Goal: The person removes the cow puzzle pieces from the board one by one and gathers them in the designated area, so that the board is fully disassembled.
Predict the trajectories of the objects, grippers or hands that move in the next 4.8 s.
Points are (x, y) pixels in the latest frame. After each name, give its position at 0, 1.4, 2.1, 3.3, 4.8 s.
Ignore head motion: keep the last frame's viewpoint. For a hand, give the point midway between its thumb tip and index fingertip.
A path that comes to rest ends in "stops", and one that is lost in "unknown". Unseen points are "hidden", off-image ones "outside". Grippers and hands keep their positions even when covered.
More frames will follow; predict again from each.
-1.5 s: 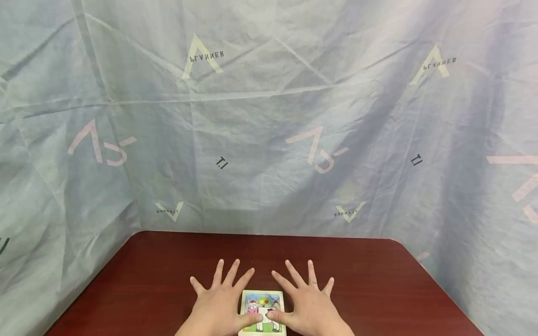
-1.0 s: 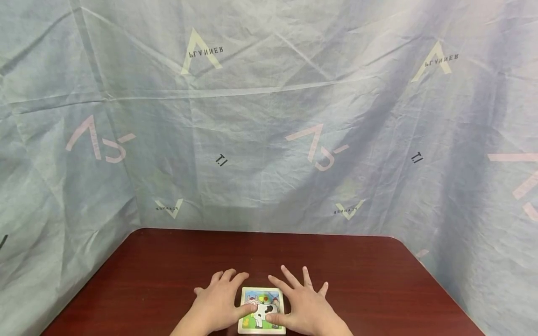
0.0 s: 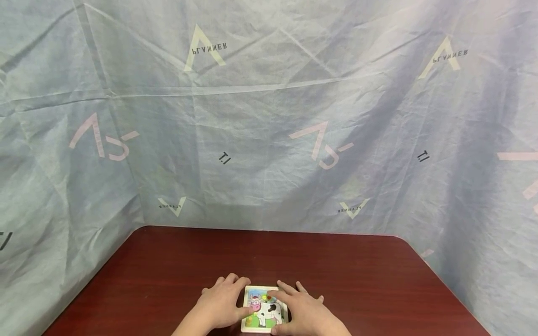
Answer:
blue corner puzzle piece with cow's ear: (254, 294) (255, 294) (255, 293) (255, 291) (197, 296)
left hand: (256, 298) (254, 296) (253, 295) (254, 288) (196, 291)

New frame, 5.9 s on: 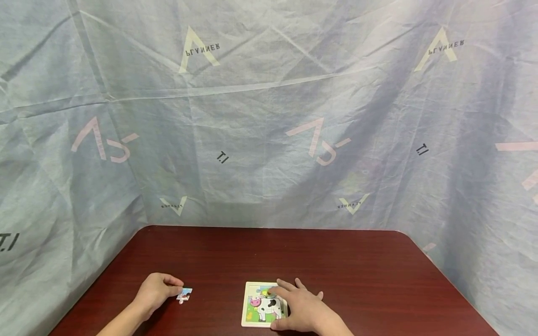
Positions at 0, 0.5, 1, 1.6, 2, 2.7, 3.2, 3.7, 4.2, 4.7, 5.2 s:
left hand: (185, 290) (185, 288) (202, 283) (228, 287) (246, 290) (259, 290) stops

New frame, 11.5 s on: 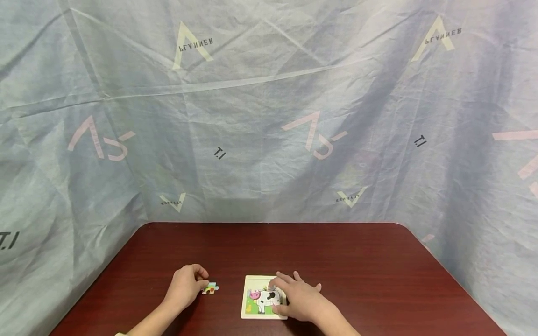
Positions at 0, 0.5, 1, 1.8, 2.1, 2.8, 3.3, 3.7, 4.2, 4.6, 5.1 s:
blue corner puzzle piece with purple patch: (275, 283) (275, 283) (275, 283) (275, 283) (275, 283) (275, 283) (275, 283) (275, 285) (275, 283) (274, 282) (260, 278)
left hand: (211, 281) (228, 281) (254, 284) (271, 287) (272, 287) (272, 288) (273, 287) (273, 286) (276, 282) (276, 283) (262, 278)

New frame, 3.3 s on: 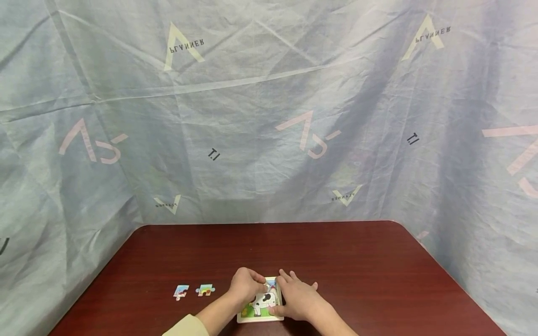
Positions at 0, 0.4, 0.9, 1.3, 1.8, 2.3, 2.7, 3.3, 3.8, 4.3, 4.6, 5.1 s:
blue corner puzzle piece with purple patch: (271, 285) (271, 285) (271, 283) (270, 282) (256, 279) (235, 281) (229, 286) stops
left hand: (269, 287) (269, 286) (272, 282) (272, 283) (258, 278) (236, 282) (230, 286) (229, 288) (232, 288) (240, 290) (247, 295) (248, 298)
right hand: (274, 293) (275, 294) (276, 295) (275, 295) (275, 295) (276, 294) (276, 295) (277, 295) (270, 296) (266, 302) stops

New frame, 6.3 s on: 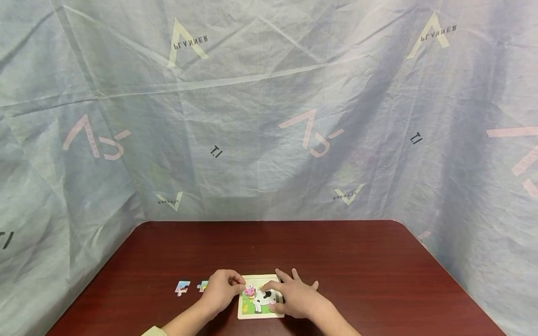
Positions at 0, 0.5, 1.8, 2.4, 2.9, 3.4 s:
pink cow snout puzzle piece: (250, 292) (242, 290) (195, 301) (174, 305) stops
left hand: (247, 287) (239, 285) (194, 294) (175, 297) (173, 297) (184, 294)

